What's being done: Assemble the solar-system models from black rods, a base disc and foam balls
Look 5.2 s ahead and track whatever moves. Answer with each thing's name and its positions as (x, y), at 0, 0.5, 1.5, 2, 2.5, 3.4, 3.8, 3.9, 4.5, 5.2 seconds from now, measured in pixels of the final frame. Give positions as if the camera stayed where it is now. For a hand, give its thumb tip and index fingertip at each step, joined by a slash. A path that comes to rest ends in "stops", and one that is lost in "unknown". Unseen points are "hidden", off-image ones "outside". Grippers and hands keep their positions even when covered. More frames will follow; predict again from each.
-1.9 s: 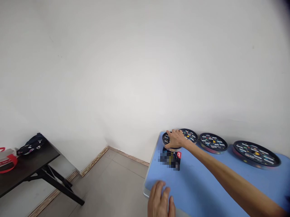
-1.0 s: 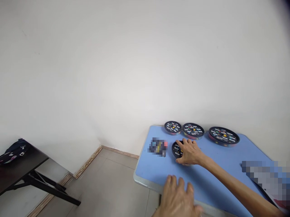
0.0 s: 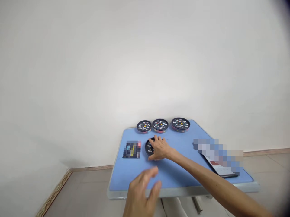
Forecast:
black printed base disc (lid): (153, 146) (156, 150) (157, 145) (168, 154) (183, 168) (174, 164) (169, 159) (168, 156) (171, 154) (171, 154)
clear round tub of foam balls and parts: (152, 151) (157, 155) (160, 157) (162, 155) (164, 153) (149, 170) (149, 166) (149, 164) (150, 159) (149, 159)
right hand: (150, 160)/(151, 141) (158, 163)/(154, 142) (158, 155)/(156, 138) (169, 166)/(164, 140) (186, 182)/(178, 151) (178, 180)/(174, 151) (175, 170)/(171, 149) (172, 167)/(170, 146) (175, 162)/(174, 145) (168, 153)/(164, 150)

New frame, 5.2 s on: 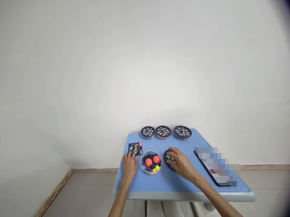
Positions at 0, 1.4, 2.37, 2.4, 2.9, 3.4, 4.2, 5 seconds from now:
black center post rod: hidden hidden (154, 150) (154, 150) (169, 147) (181, 152) (179, 156) (182, 151)
left hand: (134, 157)/(136, 153) (153, 177)/(143, 155) (154, 176)/(143, 155) (154, 176)/(143, 155) (152, 175)/(143, 155) (152, 174)/(142, 155) (150, 173)/(142, 155) (151, 175)/(142, 155)
right hand: (169, 158)/(165, 155) (155, 155)/(153, 160) (154, 151)/(154, 155) (154, 151)/(154, 155) (165, 147)/(167, 149) (177, 151)/(179, 151) (176, 154)/(176, 156) (179, 150)/(180, 152)

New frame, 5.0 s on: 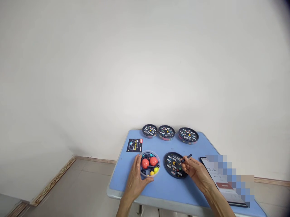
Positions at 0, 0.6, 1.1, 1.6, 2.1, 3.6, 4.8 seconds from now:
black center post rod: (187, 158) (186, 158) (186, 160) (188, 160) (179, 158) (177, 162) (177, 161)
left hand: (148, 177)/(141, 155) (147, 175)/(140, 155) (147, 175)/(140, 154) (148, 174)/(140, 155) (148, 176)/(140, 154) (180, 178)/(169, 159) (178, 170)/(178, 163)
right hand: (184, 156)/(184, 158) (182, 158)/(180, 158) (182, 160)/(181, 159) (183, 159)/(183, 161) (177, 160)/(177, 162) (176, 162)/(177, 168) (156, 161)/(155, 169)

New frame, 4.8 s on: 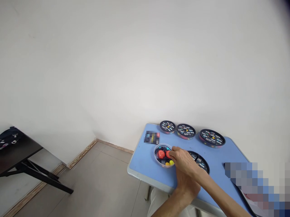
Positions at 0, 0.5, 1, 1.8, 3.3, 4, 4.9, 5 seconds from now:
short black rod with ring end: hidden hidden (167, 148) (177, 145) (193, 183) (200, 204) outside outside
thin curved black rod: hidden hidden hidden hidden (163, 149) (176, 191) outside outside
left hand: (195, 169)/(196, 162) (201, 176)/(191, 157) (203, 175)/(193, 157) (165, 155)/(169, 151) (168, 149)/(164, 147) (177, 182)/(173, 180) (189, 211)/(183, 205) (192, 214)/(184, 205)
right hand: (174, 154)/(172, 162) (164, 159)/(166, 156) (168, 148)/(167, 153) (175, 143)/(177, 148) (197, 185)/(192, 187) (205, 199)/(195, 202) outside (203, 216)/outside

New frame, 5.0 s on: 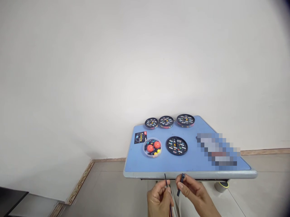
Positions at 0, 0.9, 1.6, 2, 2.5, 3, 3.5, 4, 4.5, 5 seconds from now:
short black rod with ring end: (180, 185) (178, 183) (176, 185) (176, 182) (179, 173) (179, 176) (178, 180) (178, 180) (175, 184) (170, 184)
thin curved black rod: (169, 192) (178, 207) (156, 180) (158, 182) (155, 182) (155, 182) (154, 182) (155, 182) (153, 182) (160, 177)
left hand: (172, 184)/(170, 182) (177, 191)/(177, 197) (155, 172)/(158, 178) (164, 178)/(167, 179) (164, 177)/(165, 179) (164, 178)/(167, 181) (161, 179)/(164, 181) (160, 180)/(165, 183) (159, 178)/(163, 181) (168, 181)/(170, 174)
right hand: (178, 181)/(176, 186) (173, 179)/(175, 185) (173, 181)/(169, 181) (171, 177)/(171, 184) (178, 168)/(175, 173) (176, 173)/(173, 173) (175, 175)/(172, 179) (175, 175)/(170, 179) (171, 181)/(169, 187) (168, 180)/(176, 196)

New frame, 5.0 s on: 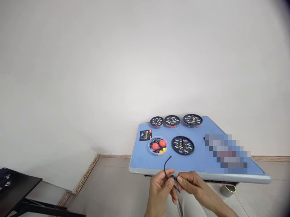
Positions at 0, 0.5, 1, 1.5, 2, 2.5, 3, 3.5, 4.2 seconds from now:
short black rod with ring end: (176, 180) (172, 171) (168, 163) (169, 167) (168, 168) (168, 169) (168, 169) (172, 173) (175, 174)
thin curved black rod: (166, 173) (170, 168) (185, 160) (183, 162) (180, 164) (183, 165) (202, 167) stops
left hand: (175, 177)/(176, 172) (175, 174)/(178, 184) (169, 163)/(169, 163) (161, 166)/(164, 164) (177, 171)/(179, 174) (173, 172)/(177, 176) (164, 173)/(165, 169) (167, 176)/(168, 171) (170, 176)/(172, 173)
right hand: (175, 176)/(182, 192) (173, 170)/(173, 174) (186, 153)/(184, 158) (186, 151)/(183, 155) (183, 156)/(179, 160) (177, 166)/(177, 171) (189, 167)/(187, 169) stops

